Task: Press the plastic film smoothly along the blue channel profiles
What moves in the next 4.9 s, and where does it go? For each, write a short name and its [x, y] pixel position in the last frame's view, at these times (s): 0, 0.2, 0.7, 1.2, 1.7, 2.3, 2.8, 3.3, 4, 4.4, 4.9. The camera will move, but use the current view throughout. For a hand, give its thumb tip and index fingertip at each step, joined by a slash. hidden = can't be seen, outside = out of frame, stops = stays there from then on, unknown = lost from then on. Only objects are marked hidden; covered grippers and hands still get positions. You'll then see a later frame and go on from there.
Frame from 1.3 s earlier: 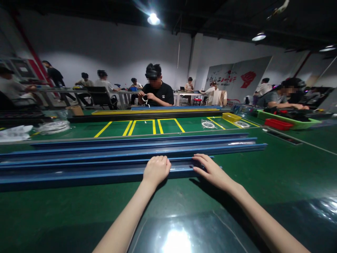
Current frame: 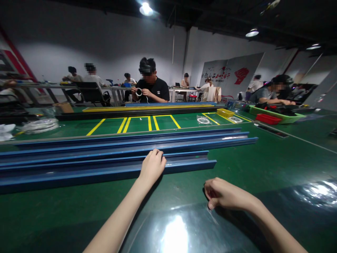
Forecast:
blue channel profile: [108, 172] [115, 171] stops
clear plastic film sheet: [158, 229] [158, 228] [157, 222] [143, 195] [129, 170] [130, 165] [133, 167] stops
left hand: [163, 156]/[165, 156] [167, 158]/[170, 159] [190, 196]/[183, 200] [163, 181]/[158, 179] [117, 155]/[107, 160] [120, 155]/[115, 156] [172, 167]/[171, 156] [166, 168]/[163, 158] [167, 169]/[168, 157] [150, 163]/[150, 157] [166, 167]/[164, 156]
right hand: [210, 204]/[212, 204] [211, 205]/[213, 204] [209, 195]/[212, 201] [217, 164]/[215, 167] [211, 157]/[208, 152] [201, 163]/[199, 153] [197, 168]/[195, 153] [204, 163]/[203, 155] [195, 171]/[191, 159] [201, 165]/[198, 157] [194, 175]/[189, 162]

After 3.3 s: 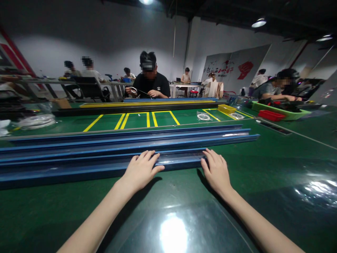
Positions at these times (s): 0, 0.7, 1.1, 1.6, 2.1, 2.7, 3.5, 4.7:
left hand: [163, 166]/[160, 155] [164, 166]/[165, 154] [146, 161]/[147, 154] [162, 165]/[161, 153] [138, 162]/[141, 153] [160, 164]/[160, 154] [143, 159]/[144, 152] [136, 164]/[137, 152]
right hand: [202, 161]/[202, 152] [193, 168]/[189, 156] [200, 163]/[197, 154] [191, 173]/[187, 159] [198, 164]/[194, 155] [191, 174]/[185, 161] [197, 166]/[194, 157] [197, 166]/[194, 157]

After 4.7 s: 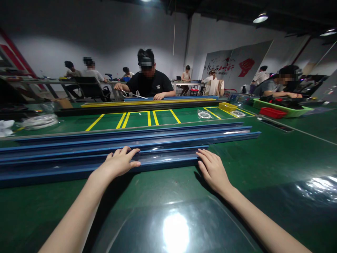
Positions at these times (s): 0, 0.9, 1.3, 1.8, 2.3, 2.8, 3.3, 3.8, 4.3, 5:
blue channel profile: [92, 169] [92, 169] [92, 169] [92, 169] [92, 169] [92, 169] [92, 169] [92, 169] [92, 169] [109, 168]
left hand: [138, 162]/[139, 150] [160, 159]/[160, 151] [157, 162]/[156, 154] [137, 163]/[139, 151] [161, 160]/[160, 150] [141, 164]/[145, 152] [149, 157]/[148, 149] [155, 161]/[156, 151] [141, 163]/[143, 152] [172, 171]/[171, 157]
right hand: [199, 163]/[195, 154] [201, 162]/[195, 154] [202, 161]/[197, 154] [202, 161]/[197, 154] [201, 162]/[196, 155] [201, 162]/[196, 155] [200, 163]/[195, 156] [198, 164]/[193, 156] [198, 164]/[193, 156] [216, 151]/[212, 147]

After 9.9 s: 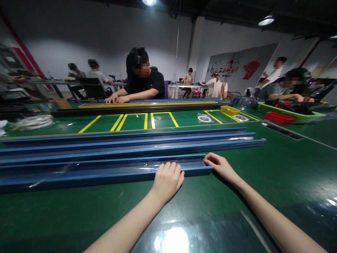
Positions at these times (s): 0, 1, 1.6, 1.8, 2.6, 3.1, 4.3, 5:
blue channel profile: [108, 174] [106, 173] [100, 174] [94, 174] [88, 174] [93, 174] [110, 173] [110, 174]
clear plastic film sheet: [124, 169] [121, 168] [118, 169] [114, 168] [108, 168] [108, 168] [115, 169] [114, 170]
left hand: [182, 172]/[178, 170] [182, 172]/[175, 170] [183, 173]/[178, 165] [183, 173]/[177, 171] [182, 174]/[182, 163] [182, 174]/[176, 162] [183, 174]/[175, 172] [183, 173]/[175, 172]
right hand: [206, 161]/[205, 163] [205, 161]/[205, 163] [218, 153]/[214, 160] [214, 154]/[213, 162] [187, 157]/[193, 164] [205, 156]/[210, 163] [210, 158]/[214, 167] [204, 160]/[205, 165]

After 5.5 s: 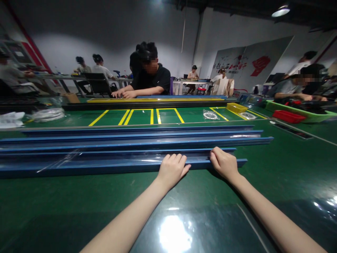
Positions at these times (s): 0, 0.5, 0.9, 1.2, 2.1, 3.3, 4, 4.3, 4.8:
blue channel profile: [121, 163] [121, 163] [121, 163] [121, 162] [120, 163] [122, 163] [118, 163] [114, 162] [112, 164]
clear plastic film sheet: [125, 160] [125, 160] [125, 160] [125, 160] [124, 160] [125, 161] [122, 160] [119, 159] [116, 161]
left hand: [190, 166]/[182, 163] [190, 166]/[182, 163] [190, 167]/[181, 163] [190, 166]/[181, 163] [189, 165]/[182, 163] [189, 165]/[182, 164] [188, 165]/[182, 164] [187, 166]/[182, 163] [167, 165]/[162, 161]
right hand: [211, 154]/[211, 157] [211, 153]/[213, 160] [211, 153]/[212, 160] [211, 153]/[213, 161] [210, 152]/[210, 158] [198, 152]/[200, 159] [197, 154]/[199, 161] stops

